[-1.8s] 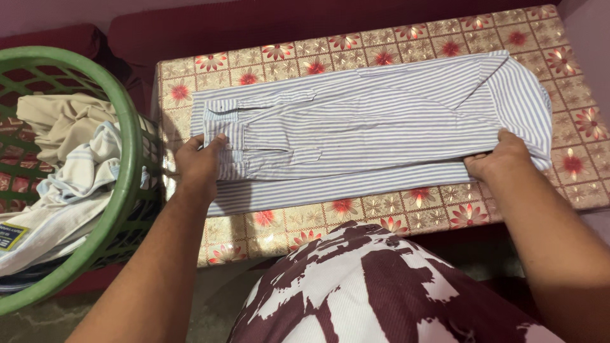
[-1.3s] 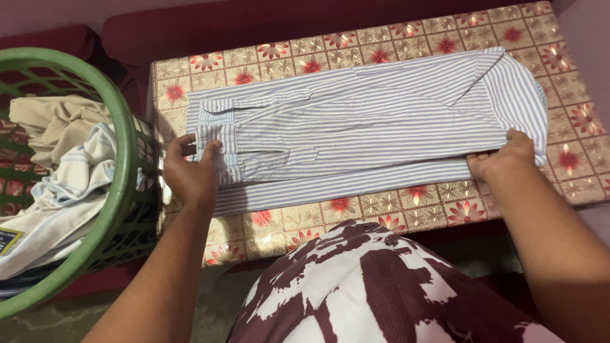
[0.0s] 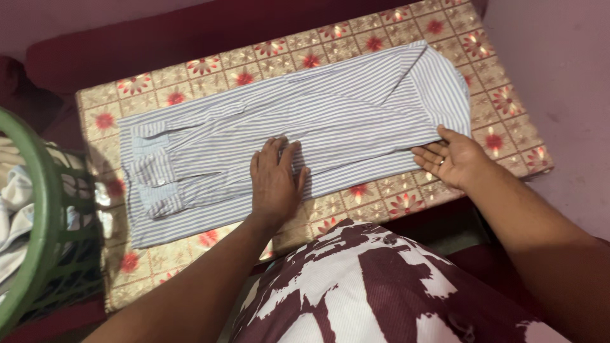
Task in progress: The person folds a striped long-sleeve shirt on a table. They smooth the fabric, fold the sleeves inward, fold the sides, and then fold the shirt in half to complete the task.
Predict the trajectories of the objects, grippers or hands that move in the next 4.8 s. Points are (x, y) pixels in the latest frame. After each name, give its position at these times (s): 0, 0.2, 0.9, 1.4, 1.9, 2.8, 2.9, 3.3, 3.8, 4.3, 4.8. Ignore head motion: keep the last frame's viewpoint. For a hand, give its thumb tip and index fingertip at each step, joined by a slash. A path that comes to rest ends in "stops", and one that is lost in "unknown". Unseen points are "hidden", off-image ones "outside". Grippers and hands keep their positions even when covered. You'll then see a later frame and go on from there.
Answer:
blue and white striped long-sleeve shirt: (297, 141) (298, 141) (292, 134) (293, 135) (292, 133) (298, 128) stops
left hand: (308, 170)/(295, 144) (340, 168)/(333, 138) (407, 140)/(413, 127) (411, 143)/(404, 136) (390, 164)/(407, 144) (385, 130)/(377, 98) (385, 133)/(376, 100) (390, 135)/(378, 103) (394, 133)/(371, 71) (390, 134)/(365, 77) (389, 136)/(364, 81)
right hand: (440, 128)/(430, 137) (438, 130)/(428, 140) (426, 146)/(440, 140) (421, 151)/(428, 156) (422, 149)/(428, 126) (380, 140)/(386, 105) (379, 141)/(387, 104) (387, 137)/(415, 89) (380, 120)/(391, 67) (374, 118)/(390, 63) (373, 122)/(372, 61)

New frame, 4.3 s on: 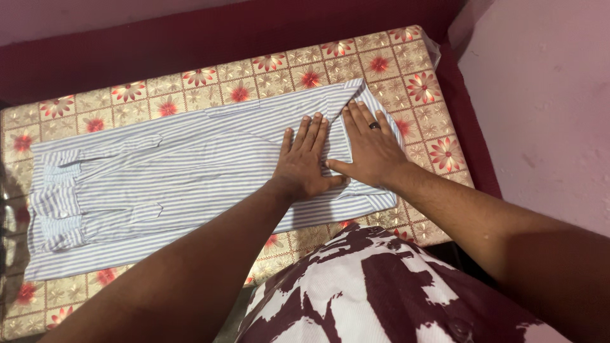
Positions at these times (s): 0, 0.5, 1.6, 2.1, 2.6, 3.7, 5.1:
blue and white striped long-sleeve shirt: (217, 177) (217, 177) (217, 177) (217, 177) (217, 177) (217, 177) (229, 210)
left hand: (346, 181)/(323, 121) (345, 183)/(323, 124) (287, 175)/(278, 141) (255, 202)/(245, 169) (229, 220)/(209, 185) (153, 231)/(115, 207) (138, 218)/(130, 211)
right hand: (331, 163)/(349, 108) (330, 167)/(331, 105) (298, 181)/(306, 124) (260, 210)/(270, 156) (266, 204)/(285, 149) (250, 203)/(254, 160) (119, 198)/(139, 205)

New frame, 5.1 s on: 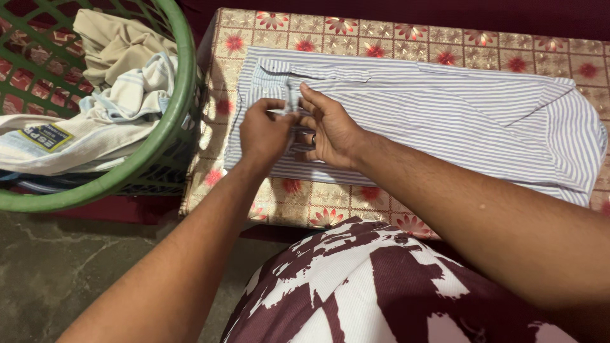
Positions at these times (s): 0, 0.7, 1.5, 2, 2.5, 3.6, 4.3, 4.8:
blue and white striped long-sleeve shirt: (410, 126) (420, 132) (414, 129) (402, 121) (398, 117) (408, 123) stops
left hand: (294, 116)/(284, 109) (365, 121)/(361, 95) (379, 157)/(398, 132) (366, 156)/(385, 140) (365, 162)/(380, 144) (416, 149)/(423, 121) (410, 162)/(367, 99) (401, 154)/(362, 101)
right hand: (306, 86)/(293, 107) (414, 117)/(398, 121) (493, 133)/(490, 131) (492, 139)/(507, 137) (493, 141)/(512, 140) (414, 154)/(429, 112) (422, 168)/(459, 117) (435, 162)/(478, 120)

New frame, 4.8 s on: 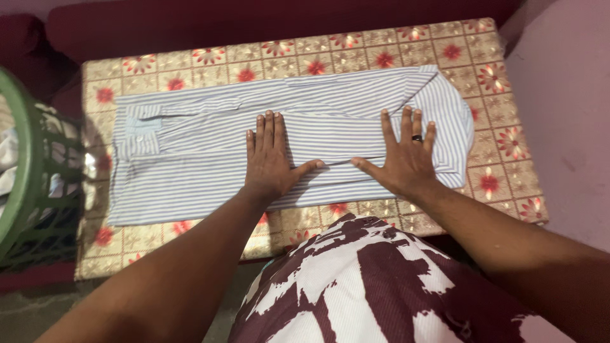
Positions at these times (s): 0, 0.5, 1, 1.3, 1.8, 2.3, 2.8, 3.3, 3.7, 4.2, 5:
blue and white striped long-sleeve shirt: (291, 145) (291, 145) (316, 142) (320, 136) (312, 138) (311, 140) (321, 141) (312, 139) (307, 134) (301, 134) (300, 135)
left hand: (321, 162)/(274, 116) (197, 143)/(155, 135) (189, 140)/(165, 146) (188, 117)/(180, 124) (189, 122)/(168, 111) (197, 121)/(178, 108) (298, 122)/(275, 79) (279, 150)/(255, 115) (257, 151)/(244, 141) (244, 150)/(228, 146) (250, 147)/(235, 142)
right hand: (356, 162)/(388, 113) (297, 162)/(308, 112) (264, 194)/(254, 150) (262, 186)/(256, 139) (256, 174)/(260, 133) (259, 158)/(271, 128) (298, 84)/(288, 100) (343, 84)/(338, 79) (374, 80)/(369, 72) (404, 82)/(406, 73) (400, 89)/(405, 83)

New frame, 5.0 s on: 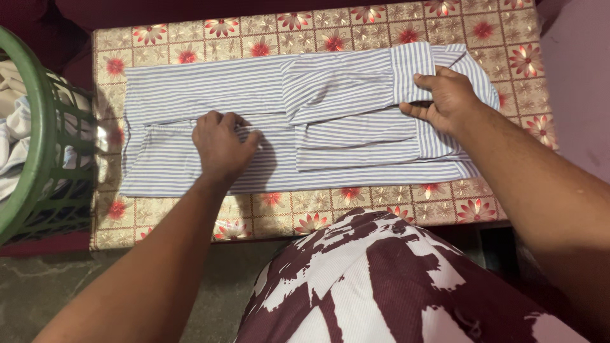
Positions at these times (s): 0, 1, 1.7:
left hand: (257, 133)/(242, 127) (287, 100)/(276, 92) (326, 128)/(320, 84)
right hand: (416, 76)/(421, 69) (421, 96)/(435, 91) (372, 123)/(391, 78)

